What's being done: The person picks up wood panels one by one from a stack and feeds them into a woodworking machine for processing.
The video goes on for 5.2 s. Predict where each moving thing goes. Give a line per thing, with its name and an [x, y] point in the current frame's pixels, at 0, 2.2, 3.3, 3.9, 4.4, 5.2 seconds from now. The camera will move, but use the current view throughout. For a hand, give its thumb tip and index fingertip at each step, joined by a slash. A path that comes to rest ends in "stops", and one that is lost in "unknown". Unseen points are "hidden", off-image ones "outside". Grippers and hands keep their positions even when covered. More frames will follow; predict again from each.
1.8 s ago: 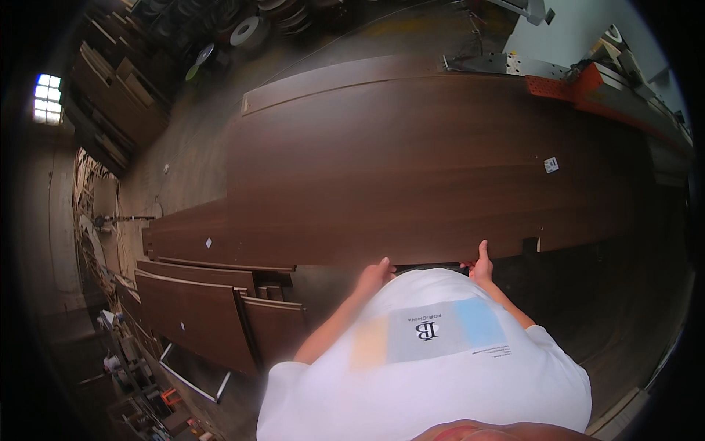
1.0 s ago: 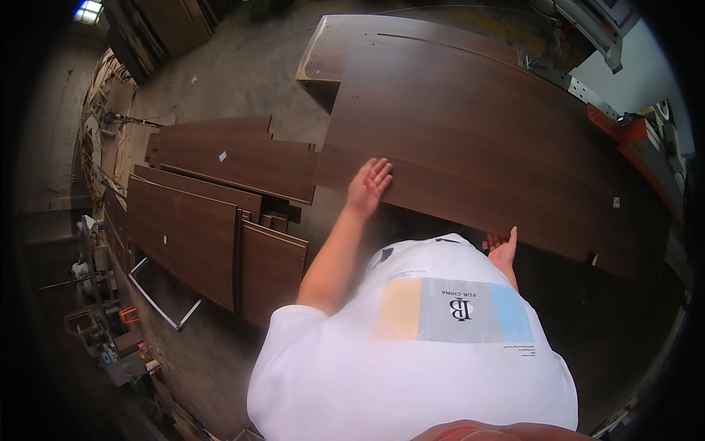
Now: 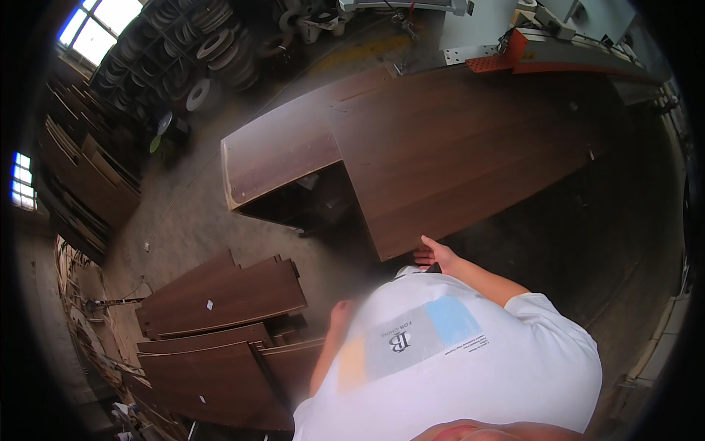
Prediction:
large dark brown wood panel: [490, 138] [562, 110] [589, 115] hidden hidden hidden
left hand: [351, 303]/[352, 302] [384, 276]/[383, 276] [438, 156]/[429, 148] [449, 157]/[441, 165] [430, 186]/[428, 201] [440, 187]/[440, 196]
right hand: [423, 236]/[418, 248] [544, 185]/[530, 193] [506, 255]/[498, 262] [505, 271]/[499, 279] [513, 275]/[507, 281] [507, 292]/[500, 292]

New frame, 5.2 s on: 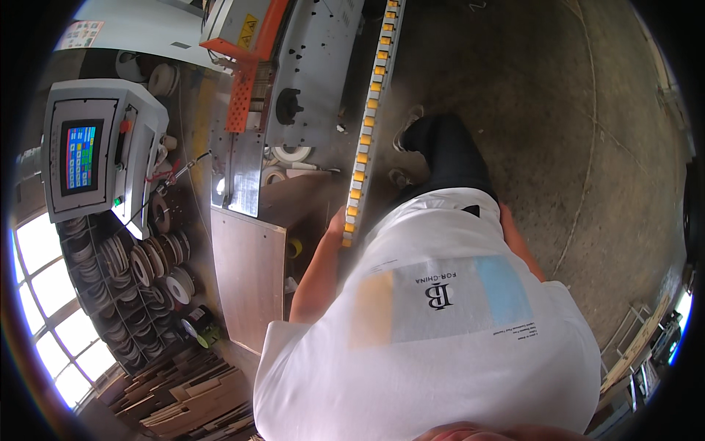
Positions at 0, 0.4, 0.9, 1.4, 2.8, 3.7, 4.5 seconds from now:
left hand: [354, 208]/[361, 211] [345, 208]/[354, 211] [344, 209]/[352, 212] [342, 214]/[350, 216] [345, 218]/[354, 222] [346, 223]/[355, 227] [337, 219]/[339, 222]
right hand: [493, 197]/[488, 198] [483, 189]/[481, 190] [480, 196]/[478, 196] [478, 195]/[476, 199] [478, 206]/[476, 206] [485, 207]/[477, 209] [493, 209]/[487, 210]

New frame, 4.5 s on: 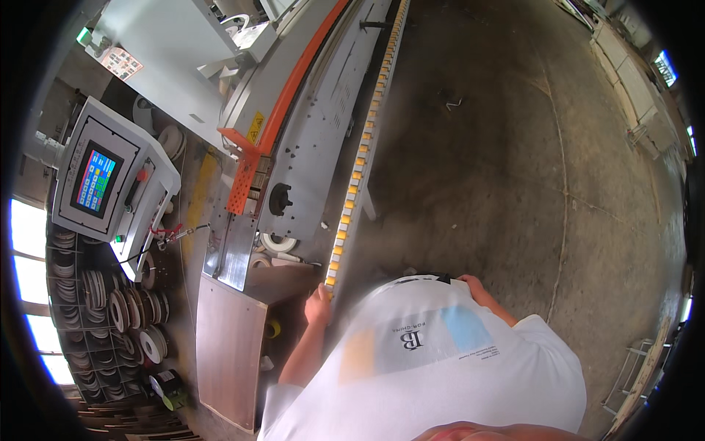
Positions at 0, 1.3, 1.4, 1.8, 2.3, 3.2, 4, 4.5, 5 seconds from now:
left hand: [322, 285]/[324, 290] [407, 386]/[408, 384] [420, 387]/[419, 384] [448, 407]/[450, 404] [424, 416]/[426, 412] [414, 419]/[415, 413] outside outside outside
right hand: [459, 278]/[454, 281] [430, 278]/[434, 280] [425, 288]/[429, 290] [431, 345]/[432, 340] [438, 334]/[439, 327] [350, 363]/[354, 362] outside [362, 417]/[362, 413] [371, 434]/[372, 429]

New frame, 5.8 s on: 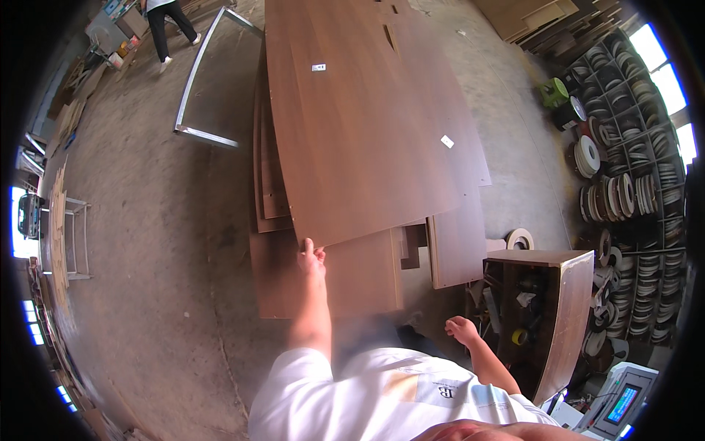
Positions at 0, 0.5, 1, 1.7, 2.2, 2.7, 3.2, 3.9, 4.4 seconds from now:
large dark brown wood panel: [347, 94] [355, 108] [355, 148] [372, 174] [451, 255] [533, 296] [563, 287] [558, 279] [555, 276]
left hand: [309, 239]/[310, 239] [337, 277]/[335, 278] [313, 324]/[308, 328] [311, 317]/[307, 322] [340, 356]/[336, 360] [393, 381]/[396, 374] [489, 364]/[489, 359] [404, 246]/[410, 249] [382, 207]/[392, 212]
right hand: [448, 323]/[447, 325] [437, 311]/[436, 312] [436, 302]/[432, 311] [447, 297]/[442, 303] [477, 325]/[473, 327] [534, 325]/[529, 323] [532, 339]/[525, 335] [533, 380]/[525, 375] [533, 384]/[517, 391]

